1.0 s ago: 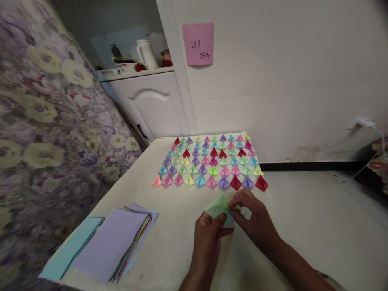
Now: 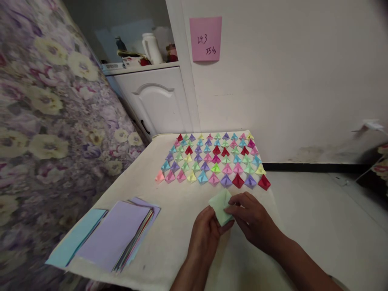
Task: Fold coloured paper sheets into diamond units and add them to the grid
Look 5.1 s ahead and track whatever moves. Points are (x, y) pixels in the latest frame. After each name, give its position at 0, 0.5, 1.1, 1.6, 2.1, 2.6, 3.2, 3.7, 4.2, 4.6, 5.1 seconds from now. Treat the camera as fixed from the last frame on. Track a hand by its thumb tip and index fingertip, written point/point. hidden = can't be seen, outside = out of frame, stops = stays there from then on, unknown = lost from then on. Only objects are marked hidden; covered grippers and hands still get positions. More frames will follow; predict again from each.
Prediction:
light green folded paper: (221, 206) (217, 203) (223, 207) (223, 207) (227, 208) (229, 205) (230, 209) (233, 214) (232, 216) (231, 217) (219, 210)
left hand: (217, 207)/(223, 201) (220, 206)/(221, 198) (222, 207)/(224, 200) (221, 207)/(225, 198) (223, 208)/(230, 207) (233, 215)/(232, 222) (232, 216)/(234, 216) (234, 217)/(236, 215) (233, 217)/(229, 214) (233, 218)/(228, 206) (225, 211)/(222, 211)
right hand: (237, 213)/(225, 213) (235, 218)/(219, 216) (232, 202)/(234, 206) (228, 210)/(229, 193) (228, 212)/(227, 201) (231, 208)/(231, 201) (231, 203)/(232, 207) (234, 202)/(235, 207) (229, 208)/(230, 210) (226, 213)/(219, 206) (227, 208)/(226, 207)

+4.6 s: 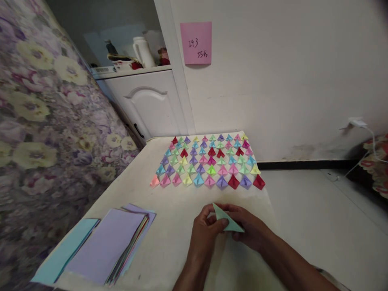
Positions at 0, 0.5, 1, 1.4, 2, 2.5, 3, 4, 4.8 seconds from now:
light green folded paper: (227, 219) (216, 213) (220, 213) (221, 214) (222, 209) (219, 210) (219, 212) (220, 211) (217, 212)
left hand: (229, 220)/(224, 208) (221, 213)/(218, 213) (221, 212)/(217, 222) (216, 208)/(217, 217) (228, 218)/(224, 221) (223, 214)/(223, 217) (223, 214)/(222, 219) (223, 214)/(223, 220) (220, 216)/(225, 215)
right hand: (222, 215)/(216, 209) (223, 211)/(222, 209) (223, 212)/(225, 213) (222, 216)/(227, 214) (225, 213)/(229, 210) (228, 212)/(229, 205) (231, 210)/(229, 209) (232, 212)/(229, 210) (229, 212)/(223, 216)

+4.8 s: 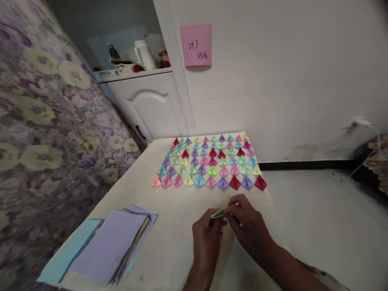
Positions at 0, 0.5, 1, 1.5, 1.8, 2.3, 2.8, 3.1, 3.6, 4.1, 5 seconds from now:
light green folded paper: (218, 213) (216, 214) (215, 214) (216, 214) (216, 214) (218, 212) (220, 211) (221, 210) (220, 210) (226, 218) (229, 218)
left hand: (221, 217)/(227, 216) (220, 216)/(225, 210) (219, 219)/(223, 205) (221, 221)/(226, 204) (224, 223)/(228, 207) (226, 221)/(229, 202) (216, 210)/(226, 206) (219, 213)/(225, 208) (222, 214)/(222, 215) (223, 214)/(230, 222) (234, 226)/(231, 233)
right hand: (231, 213)/(225, 217) (229, 214)/(222, 215) (226, 218)/(217, 219) (225, 218)/(223, 224) (225, 220)/(219, 222) (226, 215)/(225, 221) (226, 218)/(224, 222) (227, 216)/(224, 219) (225, 212)/(225, 202) (226, 209)/(229, 213) (225, 206)/(229, 212)

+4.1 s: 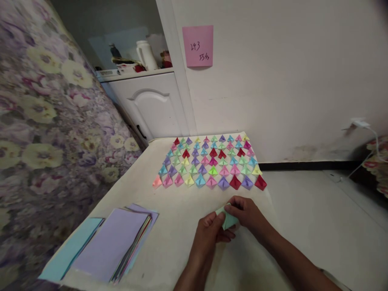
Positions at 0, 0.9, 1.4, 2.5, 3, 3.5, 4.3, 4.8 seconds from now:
light green folded paper: (227, 217) (229, 217) (226, 214) (223, 215) (221, 214) stops
left hand: (224, 212)/(230, 220) (234, 225)/(232, 231) (228, 217)/(227, 222) (226, 215)/(227, 221) (222, 216)/(226, 219) (215, 209)/(223, 215) (225, 214)/(225, 219) (226, 214)/(225, 219)
right hand: (227, 208)/(229, 212) (226, 205)/(230, 211) (229, 204)/(228, 204) (226, 213)/(229, 211) (228, 217)/(223, 218) (232, 221)/(219, 218) (227, 213)/(226, 202) (226, 211)/(226, 207)

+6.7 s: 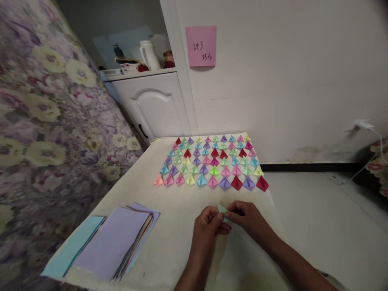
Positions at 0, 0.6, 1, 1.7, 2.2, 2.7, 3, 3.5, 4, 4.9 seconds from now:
left hand: (225, 212)/(223, 215) (227, 215)/(225, 222) (226, 216)/(226, 219) (223, 213)/(224, 209) (223, 214)/(222, 213) (224, 213)/(222, 218) (226, 212)/(227, 212) (226, 210)/(231, 222) (228, 214)/(228, 222) (227, 217)/(226, 221)
right hand: (225, 214)/(229, 219) (233, 211)/(232, 211) (229, 214)/(229, 215) (229, 214)/(231, 217) (227, 217)/(229, 219) (226, 214)/(226, 212) (226, 213)/(227, 213) (228, 207)/(229, 212) (230, 206)/(228, 205) (229, 217)/(225, 222)

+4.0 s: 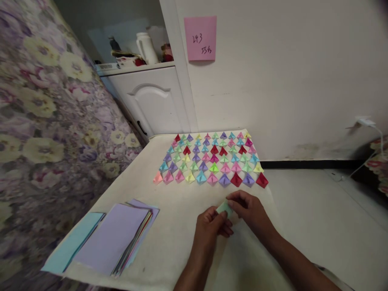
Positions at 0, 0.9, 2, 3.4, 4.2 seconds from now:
left hand: (228, 211)/(227, 218) (226, 213)/(226, 217) (230, 214)/(229, 219) (223, 211)/(221, 213) (225, 216)/(226, 205)
right hand: (230, 203)/(228, 202) (228, 214)/(224, 218) (228, 204)/(231, 209) (224, 208)/(231, 212) (228, 215)/(226, 213)

